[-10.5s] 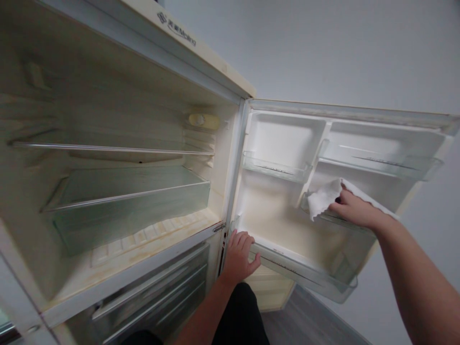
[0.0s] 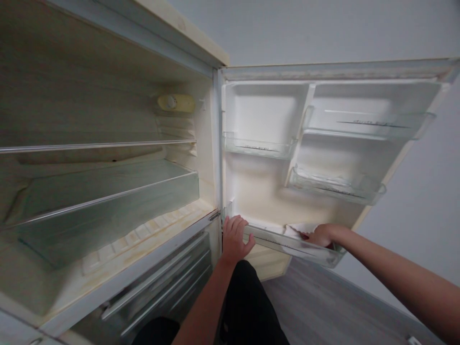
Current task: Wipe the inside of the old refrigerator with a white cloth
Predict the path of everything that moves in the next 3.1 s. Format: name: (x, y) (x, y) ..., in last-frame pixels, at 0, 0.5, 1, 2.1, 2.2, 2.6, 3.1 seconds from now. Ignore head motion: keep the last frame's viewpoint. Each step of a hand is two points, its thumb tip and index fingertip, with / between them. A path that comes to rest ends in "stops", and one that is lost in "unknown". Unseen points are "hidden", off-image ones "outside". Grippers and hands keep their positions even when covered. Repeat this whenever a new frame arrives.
white cloth: (296, 233) (277, 232) (258, 230) (256, 213) (249, 221) (226, 224) (248, 228)
left hand: (250, 234)/(249, 225) (252, 235)/(247, 224) (252, 235)/(247, 222) (254, 238)/(250, 222) (251, 240)/(249, 223) (211, 237)/(209, 225) (244, 231)/(240, 217)

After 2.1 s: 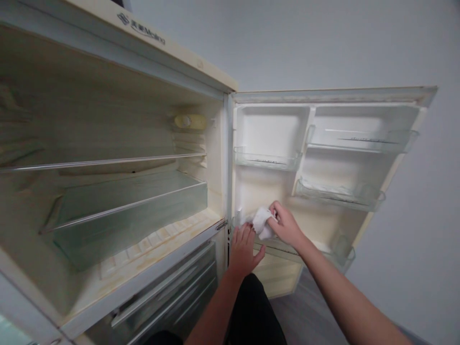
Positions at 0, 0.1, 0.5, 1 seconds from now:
white cloth: (263, 221) (257, 229) (234, 232) (255, 236)
left hand: (262, 247)/(257, 230) (259, 249)/(257, 231) (221, 244)/(218, 233) (252, 239)/(248, 225)
right hand: (267, 218)/(268, 217) (265, 236)/(266, 234) (233, 250)/(239, 240) (262, 248)/(263, 236)

